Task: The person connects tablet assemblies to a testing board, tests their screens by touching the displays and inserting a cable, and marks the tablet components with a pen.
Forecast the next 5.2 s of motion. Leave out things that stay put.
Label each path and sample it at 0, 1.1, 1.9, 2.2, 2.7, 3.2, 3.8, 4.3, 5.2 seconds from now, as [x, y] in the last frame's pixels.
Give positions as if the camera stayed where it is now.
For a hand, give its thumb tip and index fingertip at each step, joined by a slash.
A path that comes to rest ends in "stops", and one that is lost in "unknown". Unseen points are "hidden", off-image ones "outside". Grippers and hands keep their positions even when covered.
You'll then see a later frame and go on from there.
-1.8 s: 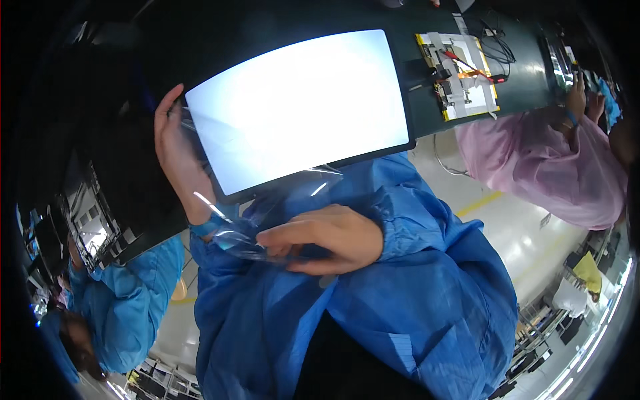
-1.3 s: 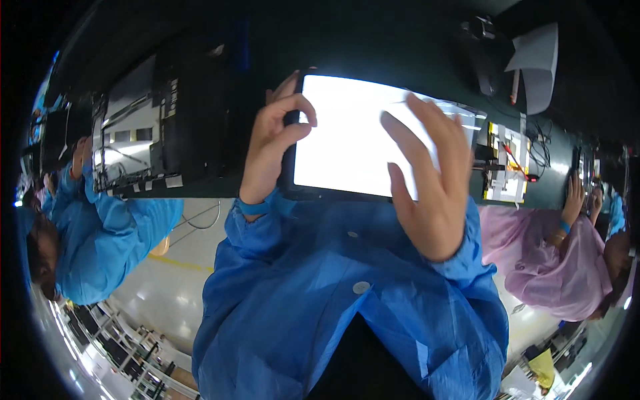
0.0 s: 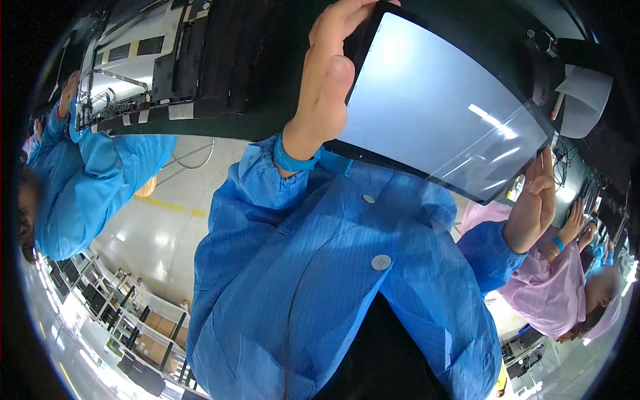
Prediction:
black tablet screen assembly: [445, 110] [427, 113] [427, 113] [427, 113] [427, 113] [427, 113] [427, 113] [427, 113] [406, 112]
clear protective film: [450, 125] [462, 131] [438, 130] [328, 71] hidden hidden hidden hidden hidden
white USB cable: hidden hidden hidden hidden hidden [480, 205] [524, 172] [517, 161] [497, 165]
left hand: [359, 32]/outside [430, 165]/[469, 117] [455, 179]/[438, 41] [291, 78]/outside [435, 118]/[442, 84] [442, 159]/[453, 159] [518, 122]/[517, 86] [492, 102]/[499, 78] [349, 45]/[341, 23]
right hand: [538, 180]/[532, 186] [472, 116]/[484, 109] [460, 78]/[447, 67] [558, 127]/[530, 73] [438, 206]/[420, 199] [497, 216]/[499, 204] [523, 181]/[517, 167] [515, 171]/[517, 164] [506, 183]/[509, 173]

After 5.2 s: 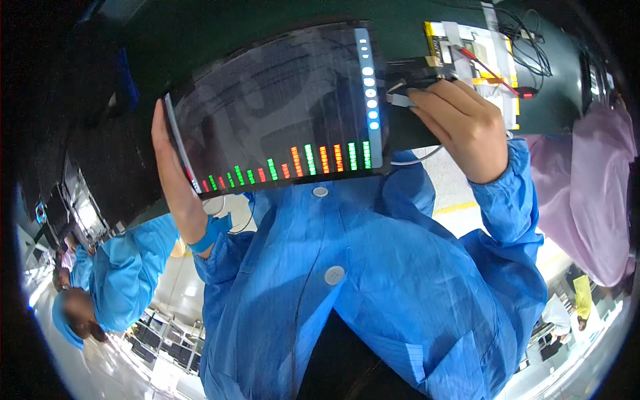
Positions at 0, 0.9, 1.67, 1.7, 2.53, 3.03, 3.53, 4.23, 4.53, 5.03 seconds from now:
black tablet screen assembly: [280, 108] [265, 120] [265, 120] [265, 120] [282, 113] [283, 116] [280, 117] [282, 114] [280, 115] [277, 117]
white USB cable: [400, 100] [428, 87] [432, 95] [433, 95] [415, 102] [411, 108] [416, 111] [410, 109] [408, 113] [399, 114]
left hand: [156, 132]/[165, 101] [225, 148]/[163, 113] [256, 160]/[178, 129] [259, 159]/[179, 128] [388, 76]/[363, 18] [386, 81]/[367, 29] [385, 82]/[364, 33] [168, 124]/[167, 93] [170, 122]/[166, 89] [168, 123]/[172, 91]
right hand: [429, 116]/[422, 102] [435, 99]/[428, 82] [435, 108]/[434, 93] [435, 108]/[434, 93] [418, 112]/[425, 100] [419, 119]/[425, 104] [424, 120]/[427, 104] [422, 117]/[425, 108] [423, 120]/[423, 109] [417, 120]/[416, 108]

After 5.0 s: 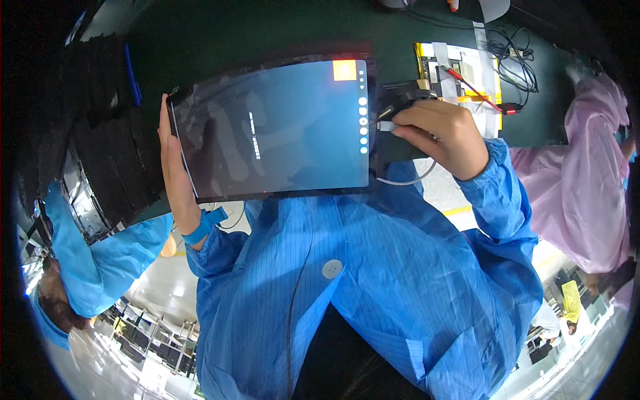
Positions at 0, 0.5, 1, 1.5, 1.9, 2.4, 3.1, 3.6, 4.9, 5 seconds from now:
white USB cable: [386, 126] [389, 122] [395, 121] [388, 121] [389, 121] [391, 128] [424, 177] [424, 177] [414, 162] [416, 158]
red USB adapter cable: [470, 87] [470, 87] [470, 87] [470, 87] [470, 87] [470, 87] [470, 87] [445, 71] [476, 88] [476, 88]
left hand: [170, 131]/[173, 99] [209, 117]/[174, 83] [380, 104]/[348, 45] unknown
right hand: [401, 134]/[400, 124] [397, 133]/[403, 121] [400, 131]/[407, 120] [400, 132]/[406, 120] [401, 132]/[404, 117] [406, 142]/[409, 127] [508, 148]/[509, 137] [466, 71]/[447, 68] [423, 170]/[410, 147] [439, 170]/[431, 147]

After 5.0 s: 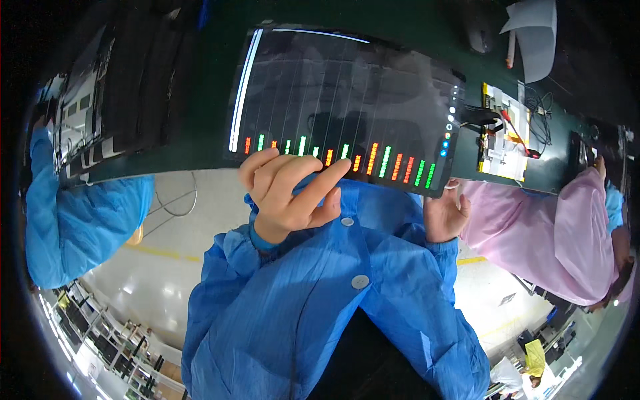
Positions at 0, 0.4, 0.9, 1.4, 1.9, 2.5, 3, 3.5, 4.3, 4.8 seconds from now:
black tablet screen assembly: [348, 103] [348, 103] [348, 103] [343, 108] [340, 113] [337, 115] [349, 106] [349, 106] [349, 106] [332, 106]
white USB cable: [450, 186] [446, 197] [447, 211] stops
red USB adapter cable: [515, 131] [515, 131] [509, 121] [460, 149] [450, 150] [457, 143] [466, 140] [466, 140] [466, 140] [459, 139]
left hand: [336, 191]/[344, 165] [276, 189]/[266, 142] [209, 91]/[219, 67] [234, 48]/[238, 25] [237, 45]/[240, 25] [239, 57]/[246, 33] [228, 47]/[233, 25] [235, 50]/[238, 28] [293, 64]/[280, 16] [452, 121]/[464, 72]
right hand: [468, 201]/[464, 178] [481, 199]/[482, 187] [519, 130]/[523, 123] [469, 161]/[481, 152] [465, 162]/[476, 152] [474, 155]/[483, 147] [463, 42]/[455, 4] [473, 51]/[464, 16] [497, 64]/[498, 37] [462, 147]/[471, 136]

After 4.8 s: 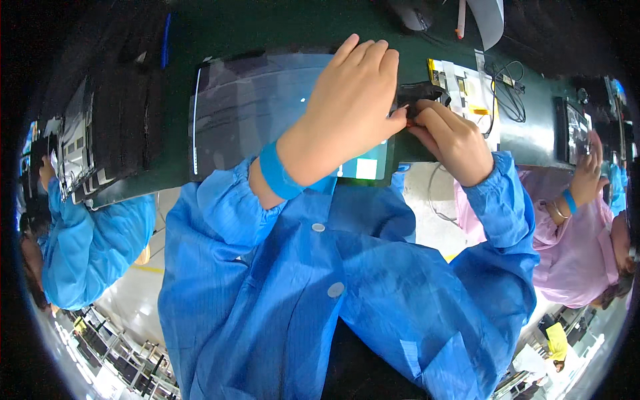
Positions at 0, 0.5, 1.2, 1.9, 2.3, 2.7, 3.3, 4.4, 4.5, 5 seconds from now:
black computer mouse: [412, 15] [412, 15] [412, 15] [412, 15] [412, 15] [412, 15] [412, 15] [409, 1] [414, 18] [414, 18]
left hand: [397, 106]/[398, 53] [390, 110]/[394, 58] [393, 108]/[395, 58] [182, 107]/[163, 77] [190, 104]/[192, 81] [196, 106]/[194, 78] [200, 106]/[197, 75] [181, 132]/[194, 93] [242, 172]/[251, 128] [367, 119]/[381, 90]
right hand: [416, 131]/[422, 117] [413, 139]/[421, 127] [418, 134]/[417, 118] [425, 132]/[435, 126] [423, 137]/[433, 129] [419, 142]/[428, 134] [419, 134]/[425, 127] [412, 20]/outside [446, 20]/outside [422, 137]/[428, 125]

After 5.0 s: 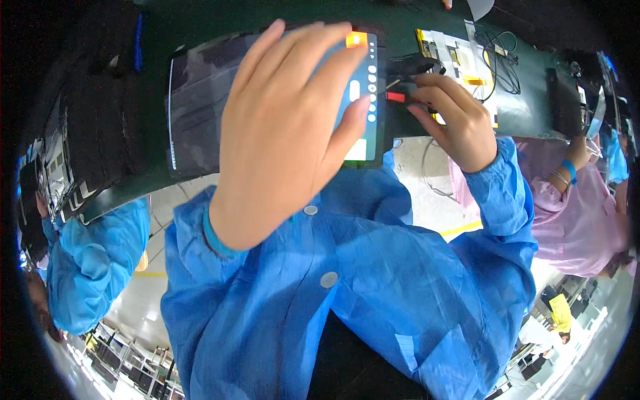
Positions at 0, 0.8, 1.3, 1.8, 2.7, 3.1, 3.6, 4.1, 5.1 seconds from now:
black tablet screen assembly: [275, 102] [283, 101] [290, 89] stops
red USB adapter cable: [396, 97] [397, 103] [419, 111] [447, 127] [487, 75] [517, 87] stops
left hand: [355, 93]/[368, 61] [401, 80]/[407, 26] [396, 69]/[384, 35] [424, 129]/[409, 126] [374, 170]/[394, 142] [359, 176]/[367, 129] [293, 29]/[313, 4] [448, 78]/[441, 68] [411, 54]/[407, 40]
right hand: [415, 111]/[421, 97] [408, 116]/[413, 101] [425, 126]/[433, 112] [437, 142]/[442, 121] [487, 79]/[471, 63] [448, 63]/[437, 62] [441, 54]/[427, 52] [465, 89]/[456, 78] [453, 106]/[444, 85]

